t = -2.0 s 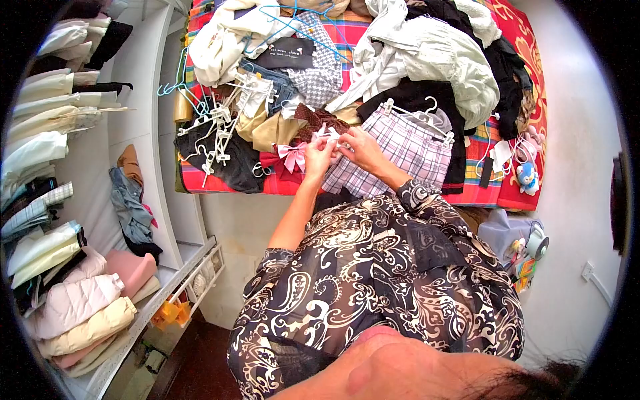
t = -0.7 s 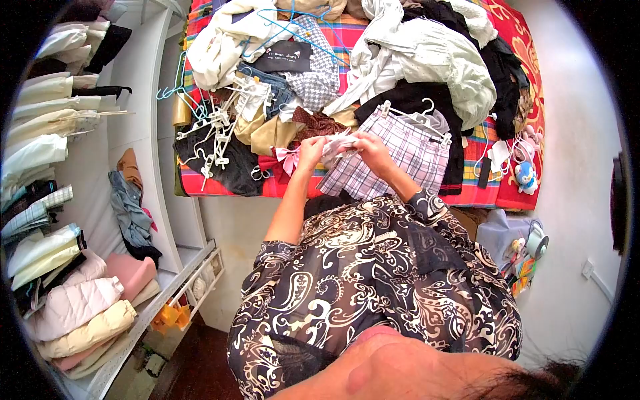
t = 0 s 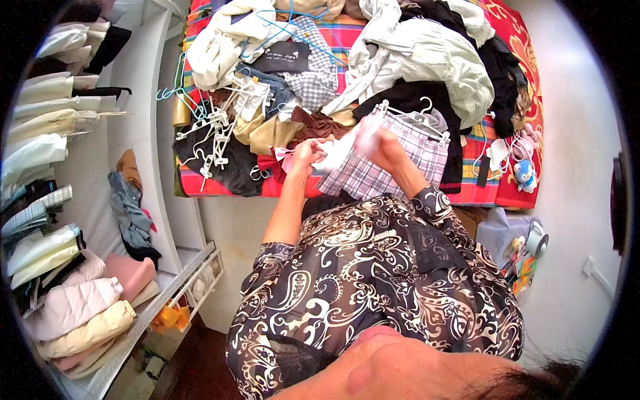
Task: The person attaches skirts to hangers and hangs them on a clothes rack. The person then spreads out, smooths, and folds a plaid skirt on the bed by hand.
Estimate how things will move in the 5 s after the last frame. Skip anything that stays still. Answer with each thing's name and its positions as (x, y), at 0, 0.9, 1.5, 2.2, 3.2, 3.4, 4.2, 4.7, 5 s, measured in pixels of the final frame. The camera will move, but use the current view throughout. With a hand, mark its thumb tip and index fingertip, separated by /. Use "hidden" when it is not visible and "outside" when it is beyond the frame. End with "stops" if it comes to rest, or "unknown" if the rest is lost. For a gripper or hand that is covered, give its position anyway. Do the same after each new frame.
pink plaid skirt on white clip hanger: (396, 155) (396, 155) (396, 155) (396, 155) (396, 155) (400, 157) (399, 158) (423, 178) (441, 175)
pale pink bow tie with strap: (345, 148) (348, 111) (357, 109) (313, 132) (394, 136) (373, 138) (384, 153) (406, 191) (429, 189)
pale pink necktie with strap: (365, 135) (346, 86) (356, 75) (356, 121) (356, 121) (356, 121) (356, 121) (356, 121) hidden
left hand: (315, 142)/(324, 140) (332, 132)/(333, 116) (319, 122)/(337, 121) (343, 143)/(346, 133) (397, 156)/(394, 152) (392, 167)/(389, 162) (389, 171)/(390, 163) (405, 181)/(407, 174) (437, 175)/(437, 169)
right hand: (370, 123)/(363, 124) (368, 98)/(358, 90) (373, 92)/(361, 81) (357, 160)/(355, 133) (422, 151)/(422, 142) (434, 127)/(437, 121) (434, 131)/(436, 131) (470, 188)/(470, 188) (483, 184)/(482, 183)

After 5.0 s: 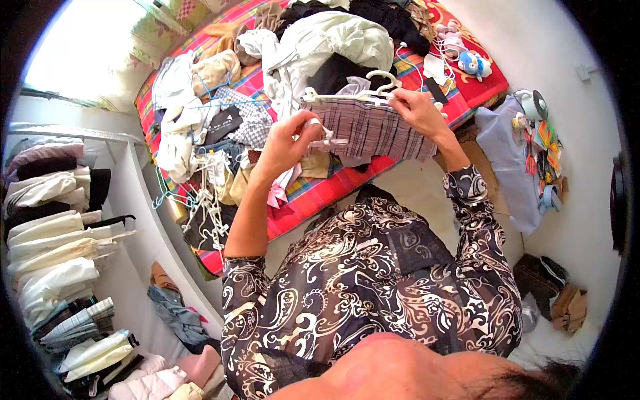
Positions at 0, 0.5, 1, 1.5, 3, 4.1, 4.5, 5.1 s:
pink plaid skirt on white clip hanger: (368, 128) (363, 132) (350, 137) (350, 136) (383, 149) (353, 115) (352, 112) (343, 106)
pale pink bow tie with strap: (325, 145) (360, 157) (361, 151) (348, 149) (355, 131) (347, 124) (344, 126) (328, 117)
pale pink necktie with strap: hidden hidden hidden hidden (276, 133) (207, 169) (220, 163) (269, 153)
left hand: (317, 128)/(318, 125) (369, 85)/(364, 78) (348, 93)/(347, 96) (347, 98)/(350, 93) (275, 126)/(277, 126) (158, 102)/(167, 125) (173, 99)/(167, 116) (256, 98)/(262, 87)
right hand: (393, 100)/(395, 100) (370, 109)/(371, 107) (373, 107)/(369, 97) (366, 107)/(361, 93) (412, 116)/(415, 111) (383, 75)/(379, 64) (380, 77)/(375, 66) (343, 69)/(339, 58)

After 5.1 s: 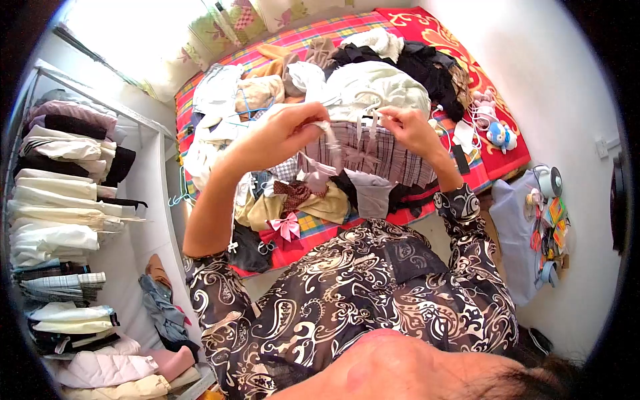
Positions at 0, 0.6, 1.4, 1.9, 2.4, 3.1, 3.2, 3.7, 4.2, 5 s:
pink plaid skirt on white clip hanger: (372, 152) (337, 174) (342, 167) (335, 170) (324, 171) (290, 213) (292, 217) (294, 195) (236, 365) (145, 331)
pale pink bow tie with strap: (362, 158) (337, 177) (340, 171) (331, 181) (321, 182) (294, 223) (291, 227) (295, 218) (243, 376) (150, 339)
pale pink necktie with strap: (322, 172) (350, 163) (340, 176) (334, 187) (325, 188) (298, 228) (296, 234) (304, 224) (251, 379) (156, 342)
left hand: (319, 128)/(324, 121) (347, 110)/(351, 108) (338, 127)/(344, 120) (325, 131)/(327, 120) (302, 135)/(299, 126) (260, 178)/(259, 166) (261, 176)/(258, 164) (251, 170)/(250, 164) (198, 357)/(189, 350) (115, 326)/(113, 318)
right hand: (382, 120)/(380, 110) (359, 140)/(351, 135) (357, 131)/(359, 124) (343, 130)/(337, 116) (317, 159)/(324, 152) (295, 175)/(291, 164) (290, 178)/(284, 166) (336, 187)/(328, 180) (220, 325)/(209, 324) (120, 300)/(116, 301)

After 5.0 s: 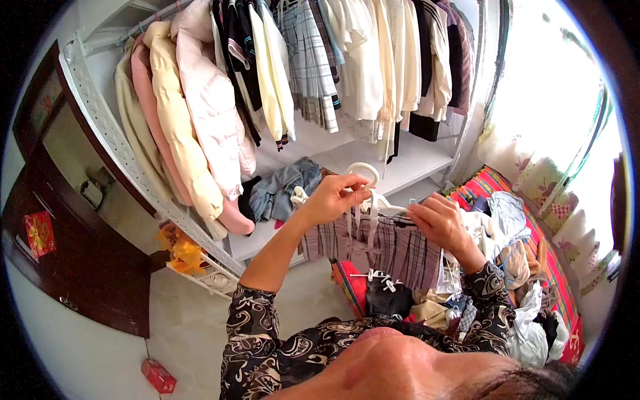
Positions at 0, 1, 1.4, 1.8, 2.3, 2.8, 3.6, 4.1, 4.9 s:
pink plaid skirt on white clip hanger: (375, 247) (320, 116) (317, 101) (319, 95) (317, 91) (320, 92) (324, 94) stops
pale pink bow tie with strap: (360, 252) (295, 105) (279, 82) (276, 79) (281, 81) stops
pale pink necktie with strap: (360, 262) (304, 135) (294, 112) (285, 106) stops
left hand: (368, 194)/(369, 185) (278, 50)/(274, 51) (257, 56)/(259, 58) (257, 74)/(258, 77) (259, 81)/(259, 79) (263, 80)/(260, 75) (278, 20)/(280, 18) (279, 21)/(277, 17) (285, 20)/(286, 19)
right hand: (414, 215)/(414, 208) (341, 71)/(343, 67) (319, 48)/(323, 47) (304, 34)/(307, 33) (301, 30)/(305, 27) (305, 32)/(308, 29) (304, 35)/(304, 34) stops

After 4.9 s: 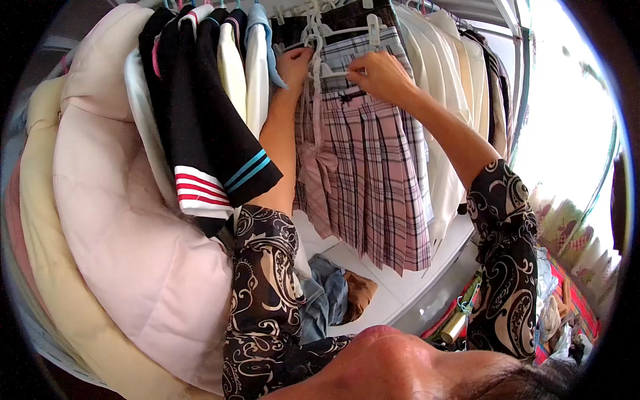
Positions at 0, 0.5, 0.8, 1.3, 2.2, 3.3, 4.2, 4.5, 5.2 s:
pink plaid skirt on white clip hanger: (362, 175) (365, 177) (367, 175) (361, 169) (366, 168) (441, 201) stops
left hand: (308, 49)/(309, 49) (312, 57)/(310, 58) (307, 76)/(305, 69) (309, 144)/(297, 129) (355, 188)/(350, 165) (384, 365)/(390, 359) outside outside unknown
right hand: (351, 75)/(353, 73) (362, 83)/(363, 80) (381, 109)/(369, 93) (421, 266)/(422, 253) (395, 264)/(407, 245) outside outside outside unknown

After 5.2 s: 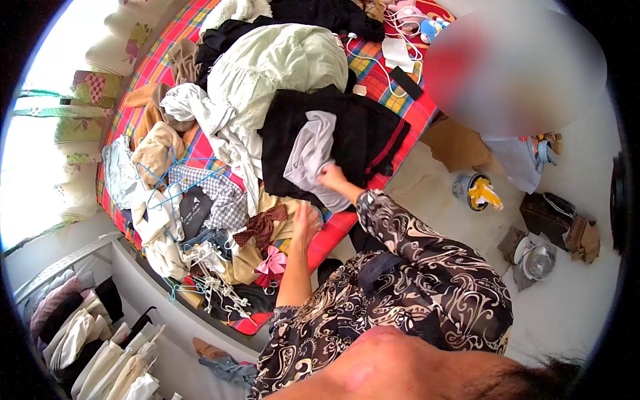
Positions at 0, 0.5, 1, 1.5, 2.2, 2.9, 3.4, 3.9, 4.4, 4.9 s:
lavender garment: (313, 157) (230, 178) (224, 173) (224, 173) hidden hidden hidden hidden hidden hidden
black skirt: (305, 135) (315, 150) (292, 200) (216, 259) (225, 181) stops
black velvet garment: (378, 125) (378, 125) (378, 125) (320, 137) (359, 198) (288, 229) (333, 253) (328, 263) (341, 251) (284, 243)
left hand: (302, 202)/(309, 204) (229, 195)/(223, 194) (290, 215)/(287, 211) (201, 277)/(195, 269) (337, 241)/(325, 202) (214, 268)/(209, 255) (304, 314)/(305, 311) (286, 326)/(280, 317) (295, 298)/(289, 292) (245, 312)/(240, 304)
right hand: (316, 178)/(320, 174) (361, 122)/(370, 120) (320, 250)/(309, 248) (330, 105)/(340, 97) (367, 208)/(361, 200) (331, 225)/(315, 199) (380, 280)/(368, 286) (362, 284)/(362, 275) (375, 220)/(368, 213) (331, 237)/(325, 222)

